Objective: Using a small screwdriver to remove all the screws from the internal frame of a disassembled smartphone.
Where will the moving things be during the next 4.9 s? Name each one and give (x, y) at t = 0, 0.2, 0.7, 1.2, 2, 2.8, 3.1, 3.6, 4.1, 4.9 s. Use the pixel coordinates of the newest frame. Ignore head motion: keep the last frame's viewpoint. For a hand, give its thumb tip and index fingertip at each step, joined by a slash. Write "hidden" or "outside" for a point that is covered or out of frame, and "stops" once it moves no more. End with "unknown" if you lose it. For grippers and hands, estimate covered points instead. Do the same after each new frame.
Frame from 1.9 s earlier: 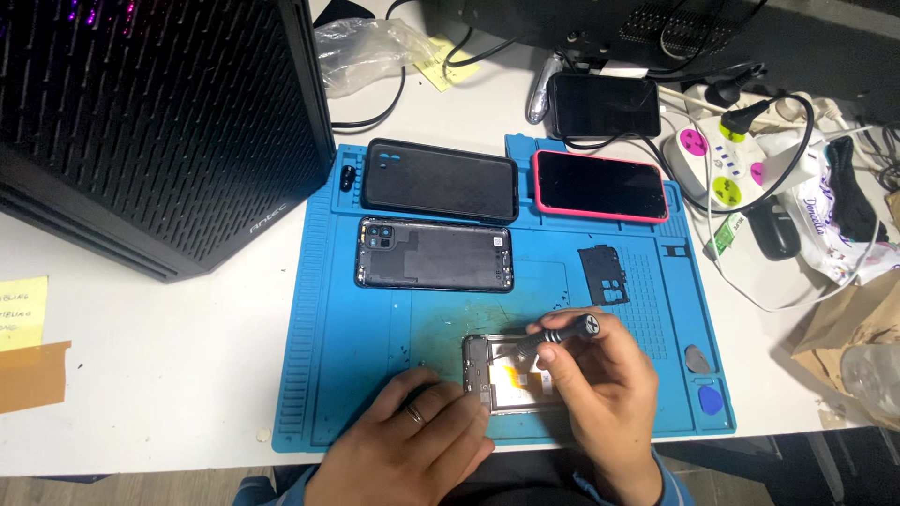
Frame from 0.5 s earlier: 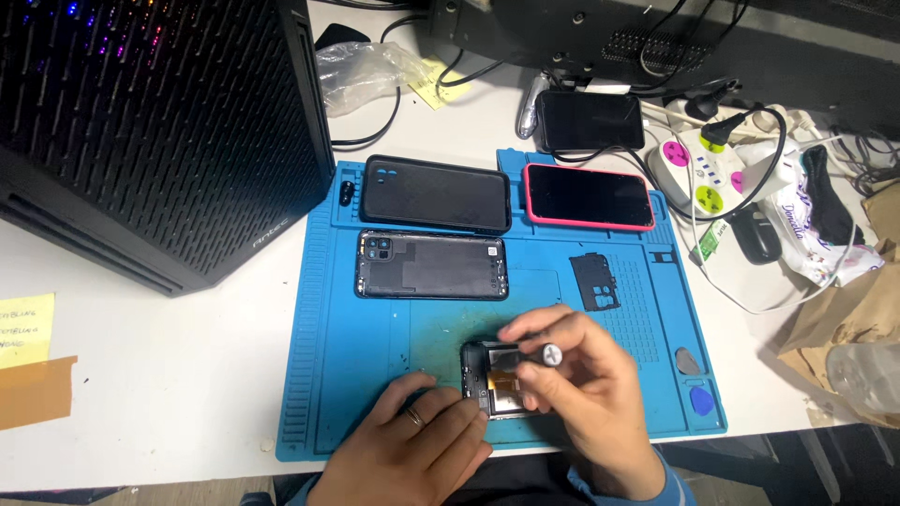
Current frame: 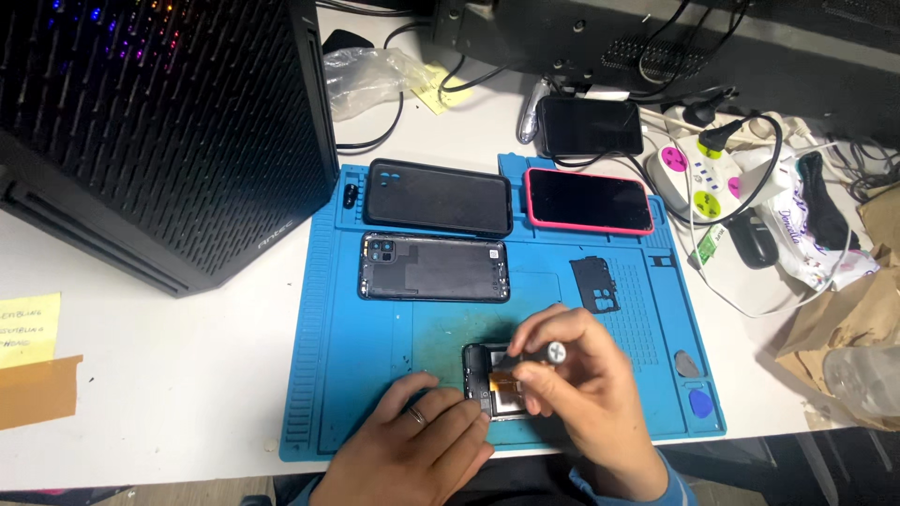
small black precision screwdriver with silver cap: (529, 357) (525, 360) (527, 354) (524, 352) (524, 361) (530, 363) (526, 358) (530, 355) (538, 348) (633, 355)
left hand: (495, 445)/(484, 423) (493, 444)/(484, 420) (492, 445)/(483, 424) (491, 445)/(482, 423) (488, 444)/(479, 423) (487, 444)/(479, 425) (487, 444)/(477, 428) (486, 448)/(480, 424) (487, 451)/(481, 427) (379, 387)/(382, 367)
right hand: (519, 368)/(534, 353) (527, 368)/(527, 358) (519, 364)/(536, 352) (537, 355)/(515, 339) (527, 371)/(523, 360) (530, 372)/(531, 363) (541, 360)/(519, 353) (531, 360)/(536, 352) (529, 355)/(547, 345) (632, 349)/(649, 347)

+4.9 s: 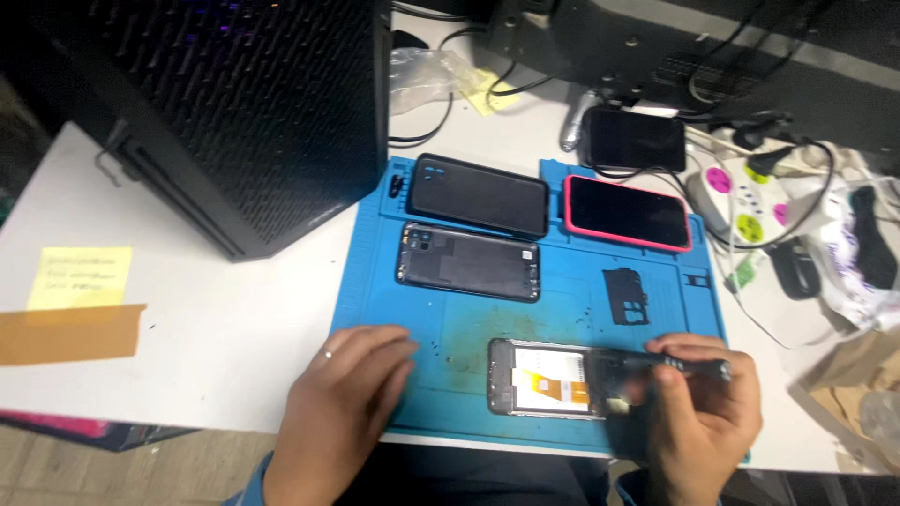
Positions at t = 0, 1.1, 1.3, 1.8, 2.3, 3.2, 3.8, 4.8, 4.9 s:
small black precision screwdriver with silver cap: (661, 365) (660, 376) (660, 376) (656, 376) (657, 376) (619, 382) (557, 355) (548, 359) (545, 354)
left hand: (409, 366)/(414, 348) (435, 344)/(431, 346) (432, 343)/(430, 348) (504, 373)/(503, 374) (509, 386)/(506, 383) (500, 415)/(500, 401) (498, 436)/(492, 401) stops
right hand: (661, 360)/(678, 359) (667, 374)/(678, 374) (667, 375)/(680, 372) (662, 373)/(673, 372) (662, 377)/(672, 373) (613, 391)/(623, 372) (550, 362)/(555, 350) (530, 369)/(553, 358) (526, 361)/(537, 350)

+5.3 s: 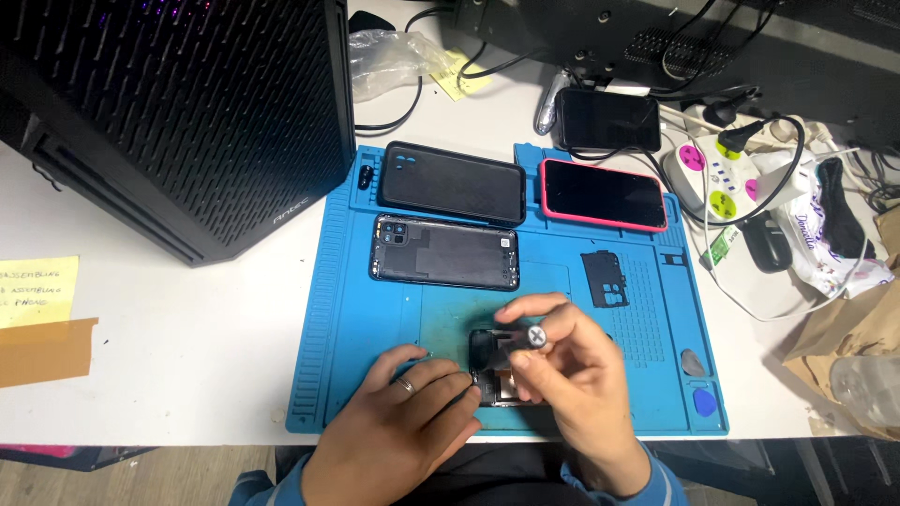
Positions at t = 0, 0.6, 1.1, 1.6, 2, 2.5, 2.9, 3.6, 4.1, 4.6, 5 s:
small black precision screwdriver with silver cap: (515, 347) (516, 355) (519, 361) (518, 359) (520, 361) (521, 366) (521, 363) (524, 352) (624, 347) (627, 356) (629, 362)
left hand: (477, 430)/(475, 398) (473, 431)/(475, 398) (474, 432)/(474, 398) (476, 431)/(475, 397) (475, 433)/(476, 395) (473, 431)/(475, 399) (472, 435)/(478, 395) (472, 428)/(473, 398) (383, 345)/(383, 326) (423, 337)/(414, 353) (471, 357)/(471, 356)
right hand: (515, 352)/(535, 356) (514, 357)/(536, 362) (510, 364)/(534, 361) (528, 363)/(523, 338) (531, 362)/(511, 350) (516, 372)/(522, 367) (518, 367)/(522, 361) (504, 359)/(548, 362) (622, 340)/(645, 343) (624, 353)/(644, 352) (626, 358)/(644, 356)

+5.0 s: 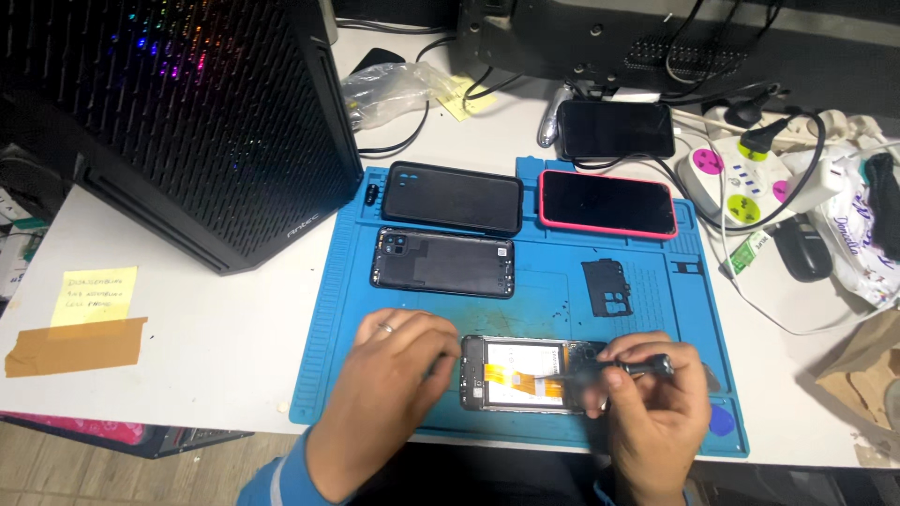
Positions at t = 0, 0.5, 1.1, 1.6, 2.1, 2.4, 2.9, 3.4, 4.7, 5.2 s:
small black precision screwdriver with silver cap: (613, 370) (609, 372) (610, 372) (605, 369) (606, 369) (605, 369) (600, 369) (535, 354) (509, 352) (510, 347)
left hand: (454, 360)/(453, 358) (475, 376)/(481, 375) (478, 385)/(485, 369) (472, 392)/(477, 373) (470, 391)/(473, 384) (467, 405)/(476, 382) (481, 415)/(477, 400) (477, 444)/(465, 418) stops
right hand: (609, 365)/(630, 364) (609, 371)/(628, 366) (607, 368)/(629, 367) (603, 368)/(623, 363) (605, 368)/(624, 363) (604, 367)/(623, 364) (598, 372)/(615, 363) (532, 359)/(546, 350) (499, 359)/(527, 361) (506, 354)/(514, 340)

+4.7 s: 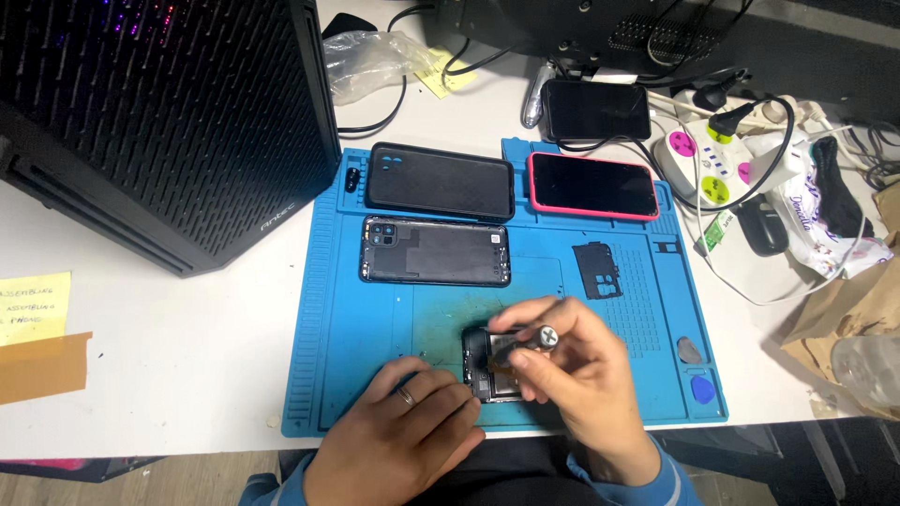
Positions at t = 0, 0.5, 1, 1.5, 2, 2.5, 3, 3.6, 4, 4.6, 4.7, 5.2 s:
small black precision screwdriver with silver cap: (522, 346) (523, 340) (519, 350) (524, 349) (525, 348) (527, 356) (528, 355) (528, 362) (604, 358) (612, 366) stops
left hand: (485, 438)/(474, 410) (483, 443)/(476, 410) (482, 432)/(471, 411) (483, 440)/(476, 410) (482, 434)/(473, 413) (482, 438)/(475, 411) (478, 441)/(475, 412) (413, 420)/(416, 404) (365, 358)/(367, 349) (399, 344)/(399, 353) (414, 360)/(420, 360) (476, 397)/(473, 410)
right hand: (513, 354)/(541, 354) (520, 348)/(526, 333) (524, 355)/(513, 347) (513, 356)/(538, 351) (537, 351)/(515, 336) (522, 363)/(522, 356) (522, 362)/(534, 358) (515, 375)/(536, 366) (593, 363)/(616, 354) (608, 372)/(623, 360) stops

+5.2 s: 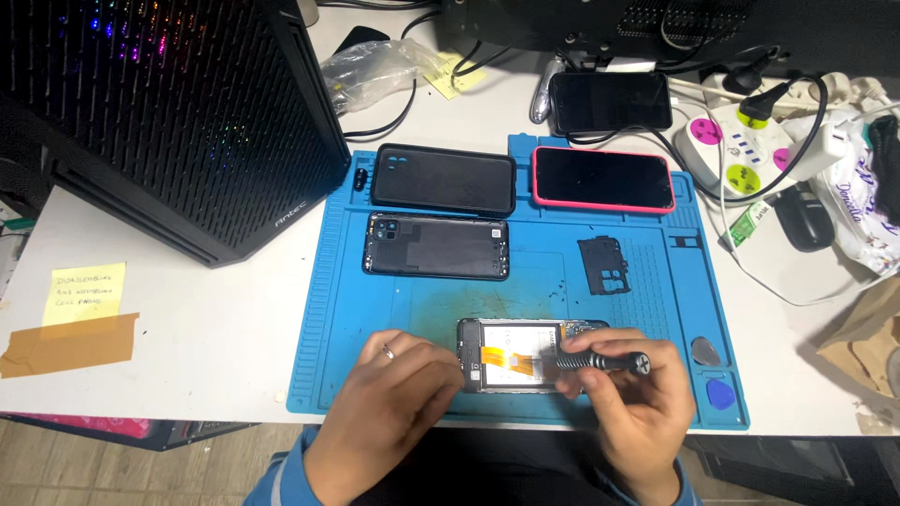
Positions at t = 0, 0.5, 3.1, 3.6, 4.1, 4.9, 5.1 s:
small black precision screwdriver with silver cap: (591, 361) (591, 361) (591, 358) (593, 361) (587, 351) (527, 359) (537, 355)
right hand: (589, 368)/(607, 358) (587, 366)/(604, 357) (586, 362)/(605, 354) (591, 367)/(609, 354) (572, 361)/(585, 340) (528, 363)/(517, 355) (542, 360)/(530, 346)

